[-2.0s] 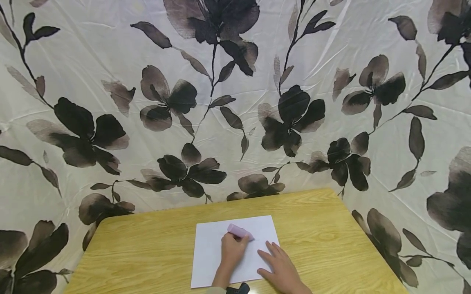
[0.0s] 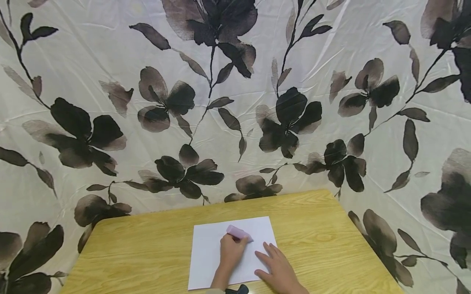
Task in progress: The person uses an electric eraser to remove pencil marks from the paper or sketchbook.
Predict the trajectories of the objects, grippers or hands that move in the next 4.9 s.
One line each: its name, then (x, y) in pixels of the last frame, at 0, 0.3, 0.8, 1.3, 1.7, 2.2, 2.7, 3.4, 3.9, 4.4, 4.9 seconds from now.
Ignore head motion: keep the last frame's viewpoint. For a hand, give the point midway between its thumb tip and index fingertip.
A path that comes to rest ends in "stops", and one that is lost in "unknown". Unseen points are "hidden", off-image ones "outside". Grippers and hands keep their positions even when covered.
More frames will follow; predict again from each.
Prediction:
lilac electric eraser: (239, 233) (243, 233) (220, 239) (209, 247) (214, 247) (214, 247) (218, 247) (213, 247) (220, 247) stops
left hand: (239, 235) (240, 236) (220, 241) (208, 248) (212, 249) (215, 248) (216, 249) (214, 249) (218, 249) stops

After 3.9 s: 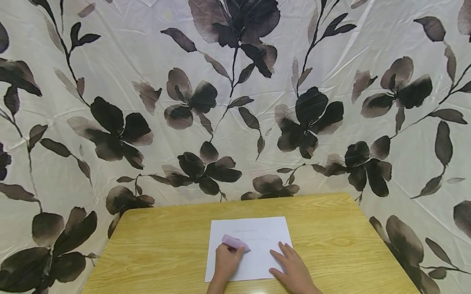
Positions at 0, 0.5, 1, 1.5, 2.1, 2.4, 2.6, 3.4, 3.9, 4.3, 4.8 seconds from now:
lilac electric eraser: (235, 243) (234, 242) (236, 242) (238, 243) (241, 242) (242, 242) (242, 242) (247, 242) (247, 241) (239, 240) (242, 241)
left hand: (234, 244) (235, 243) (236, 243) (238, 243) (240, 243) (241, 243) (241, 243) (245, 243) (246, 243) (240, 241) (242, 243)

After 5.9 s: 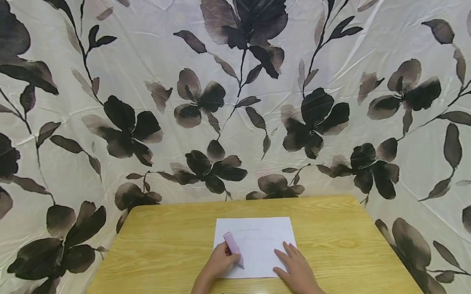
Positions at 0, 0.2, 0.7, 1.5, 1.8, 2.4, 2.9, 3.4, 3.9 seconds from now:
lilac electric eraser: (233, 248) (228, 250) (219, 254) (186, 249) (183, 245) (184, 244) (178, 243) (170, 241) hidden
left hand: (232, 250) (226, 249) (212, 244) (181, 245) (175, 243) (179, 241) (174, 241) (167, 238) unknown

